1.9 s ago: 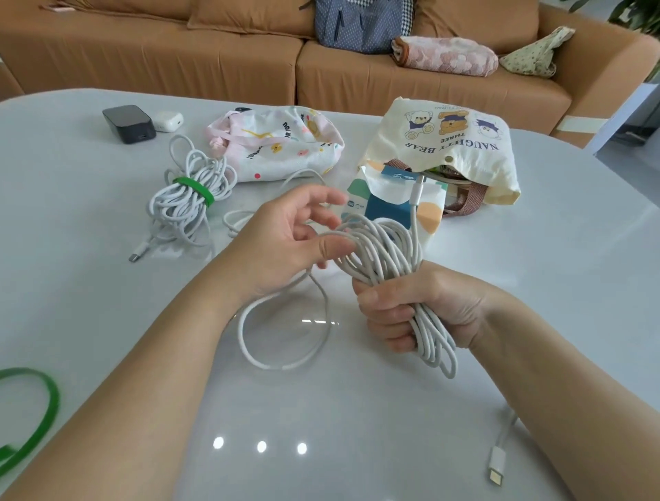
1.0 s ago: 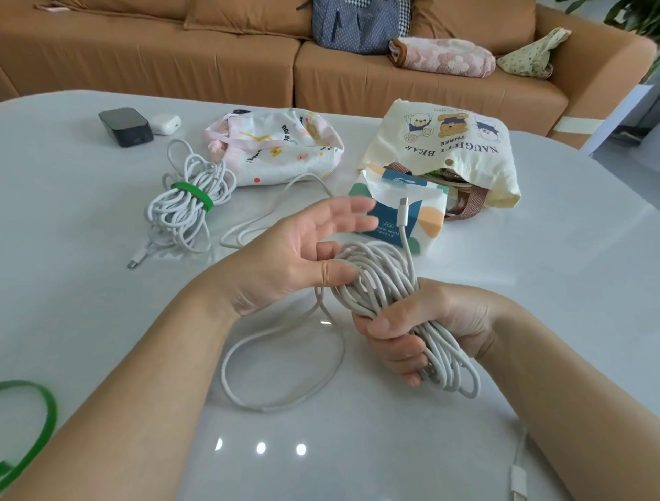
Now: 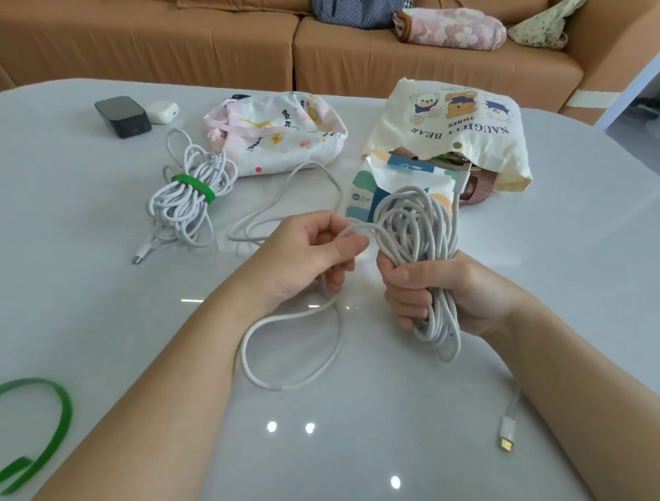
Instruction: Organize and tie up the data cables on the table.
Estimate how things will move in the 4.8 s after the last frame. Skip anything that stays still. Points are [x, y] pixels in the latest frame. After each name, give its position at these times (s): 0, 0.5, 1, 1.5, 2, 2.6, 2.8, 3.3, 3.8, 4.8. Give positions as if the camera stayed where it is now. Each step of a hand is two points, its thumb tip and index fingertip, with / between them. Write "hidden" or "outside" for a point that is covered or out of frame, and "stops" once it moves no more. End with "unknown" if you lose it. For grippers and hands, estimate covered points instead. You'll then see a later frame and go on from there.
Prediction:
long white USB cable: [421, 260] [463, 218] [423, 234] [482, 211] [450, 240] [416, 285] [428, 261] [481, 219] [445, 230] [465, 235]
left hand: [366, 244]/[356, 247] [365, 268]/[378, 256] [364, 252]/[367, 259] [378, 251]/[367, 259] [363, 266]/[346, 259] [364, 228]/[320, 231] [345, 218]/[331, 223] [319, 203]/[328, 210] [353, 225]/[358, 256] [351, 245]/[314, 246]
right hand: [391, 277]/[401, 278] [425, 211]/[435, 217] [383, 234]/[378, 228] [444, 193]/[443, 202] [424, 234]/[423, 237] [388, 312]/[401, 317] [392, 278]/[411, 285] [445, 195]/[461, 222] [411, 225]/[382, 217] [449, 247]/[438, 233]

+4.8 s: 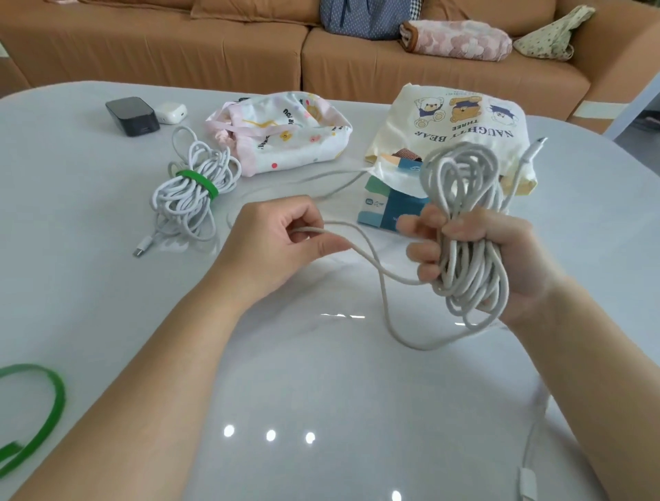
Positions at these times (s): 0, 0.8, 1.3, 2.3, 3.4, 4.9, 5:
long white USB cable: [466, 229] [413, 276] [437, 233] [462, 212] [437, 241] [440, 227] [438, 236]
left hand: [351, 239]/[314, 240] [344, 199]/[306, 213] [352, 232]/[352, 245] [375, 264]/[366, 264] [331, 211]/[327, 210] [340, 227]/[341, 230] [345, 226]/[344, 226]
right hand: [449, 239]/[438, 227] [373, 298]/[393, 312] [399, 226]/[402, 227] [428, 203]/[426, 206] [407, 244]/[422, 235] [401, 222]/[412, 230] [393, 236]/[403, 236]

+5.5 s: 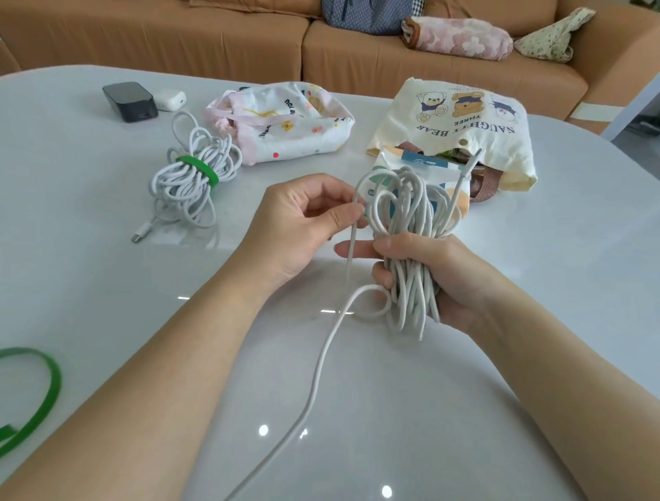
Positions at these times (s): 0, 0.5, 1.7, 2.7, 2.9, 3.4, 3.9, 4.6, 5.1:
long white USB cable: [412, 246] [407, 249] [406, 250] [404, 256] [412, 253] [427, 233] [401, 243] [438, 220] [416, 235]
left hand: [357, 213]/[361, 205] [364, 209]/[364, 210] [345, 190]/[334, 213] [358, 214]/[345, 230] [363, 224]/[347, 237] [329, 201]/[328, 210] [337, 196]/[332, 199] [339, 218]/[325, 237] [321, 191]/[321, 206]
right hand: [372, 251]/[361, 234] [364, 256]/[370, 251] [370, 258]/[363, 257] [372, 247]/[367, 249] [375, 257]/[380, 255] [384, 231]/[400, 236] [366, 240]/[357, 238] [408, 218]/[398, 212] [376, 241]/[375, 231]

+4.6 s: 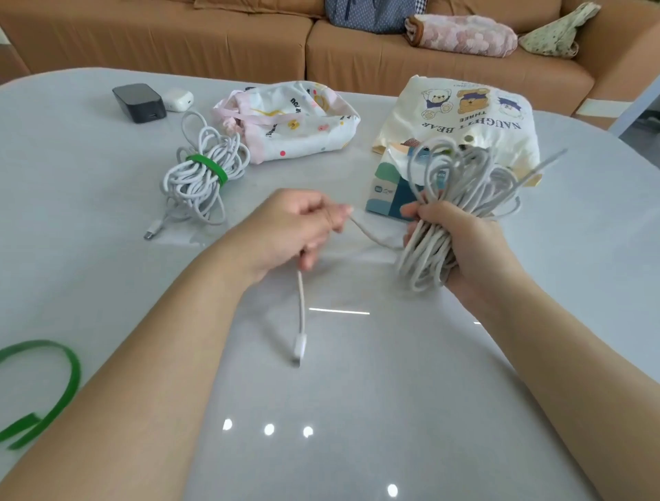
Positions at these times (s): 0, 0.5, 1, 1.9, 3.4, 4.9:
long white USB cable: [445, 215] [423, 230] [413, 234] [412, 240] [415, 248] [335, 262]
left hand: [348, 214]/[334, 233] [329, 187]/[330, 202] [349, 200]/[336, 207] [357, 213]/[356, 214] [360, 220]/[336, 199] [317, 313]/[325, 299]
right hand: [415, 214]/[406, 208] [384, 237]/[382, 227] [380, 242]/[380, 235] [370, 250]/[372, 232] [380, 260]/[372, 247] [369, 222]/[351, 233]

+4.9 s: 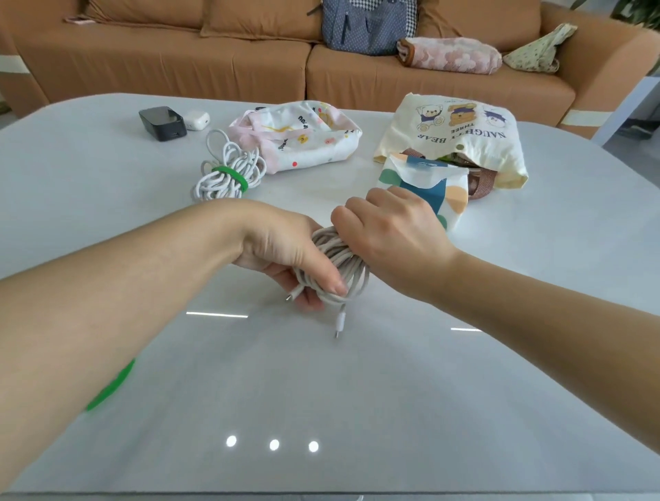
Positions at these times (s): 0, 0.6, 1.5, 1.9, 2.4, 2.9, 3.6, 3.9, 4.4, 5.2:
long white USB cable: [349, 253] [343, 246] [330, 257] [322, 250] [291, 257] [295, 255] [340, 214] [344, 208] [361, 203] [334, 243]
green velcro cable tie: [113, 384] [113, 384] [113, 384] [113, 384] [113, 384] [130, 368] [314, 256] [321, 265] [310, 270] [310, 231]
left hand: [335, 296]/[340, 285] [338, 285]/[345, 267] [309, 284]/[311, 239] [307, 309]/[318, 264] [234, 303]/[234, 227] [119, 334]/[124, 330] [287, 223]/[290, 228] [300, 228]/[308, 232] [304, 231]/[306, 226] [307, 201]/[316, 204]
right hand: [376, 218]/[361, 228] [379, 215]/[364, 219] [345, 263]/[347, 246] [346, 257]/[346, 241] [311, 257]/[313, 244] [311, 260]/[322, 245] [345, 243]/[352, 234] [347, 234]/[336, 205] [373, 225]/[363, 189] [343, 247]/[341, 213]

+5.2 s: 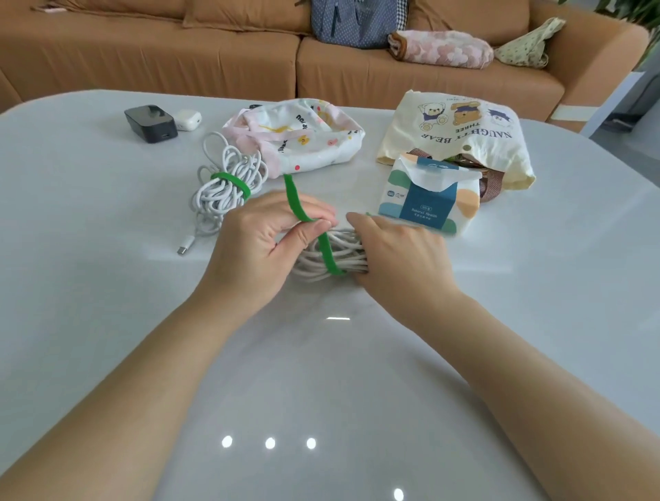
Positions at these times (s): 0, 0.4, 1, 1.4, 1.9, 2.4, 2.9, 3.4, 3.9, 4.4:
long white USB cable: [345, 253] [333, 270] [338, 277] [346, 278] [343, 271] [353, 259] [370, 260] [370, 265] [365, 224] [407, 205]
green velcro cable tie: [323, 243] [314, 258] [323, 267] [331, 270] [341, 262] [365, 252] [369, 246] [369, 253] [329, 207] [391, 202]
left hand: [323, 213]/[331, 215] [314, 212]/[311, 232] [317, 223]/[300, 243] [334, 225]/[309, 251] [350, 220]/[326, 236] [356, 230]/[341, 238] [322, 214]/[319, 245] [323, 218]/[314, 245] [308, 201]/[319, 193] [342, 201]/[346, 187]
right hand: [356, 257]/[352, 221] [331, 284]/[325, 238] [358, 241]/[334, 228] [360, 240]/[352, 244] [370, 229]/[364, 234] [383, 228]/[374, 232] [377, 227]/[371, 233] [399, 272]/[358, 247] [368, 241]/[365, 219] [416, 192]/[385, 206]

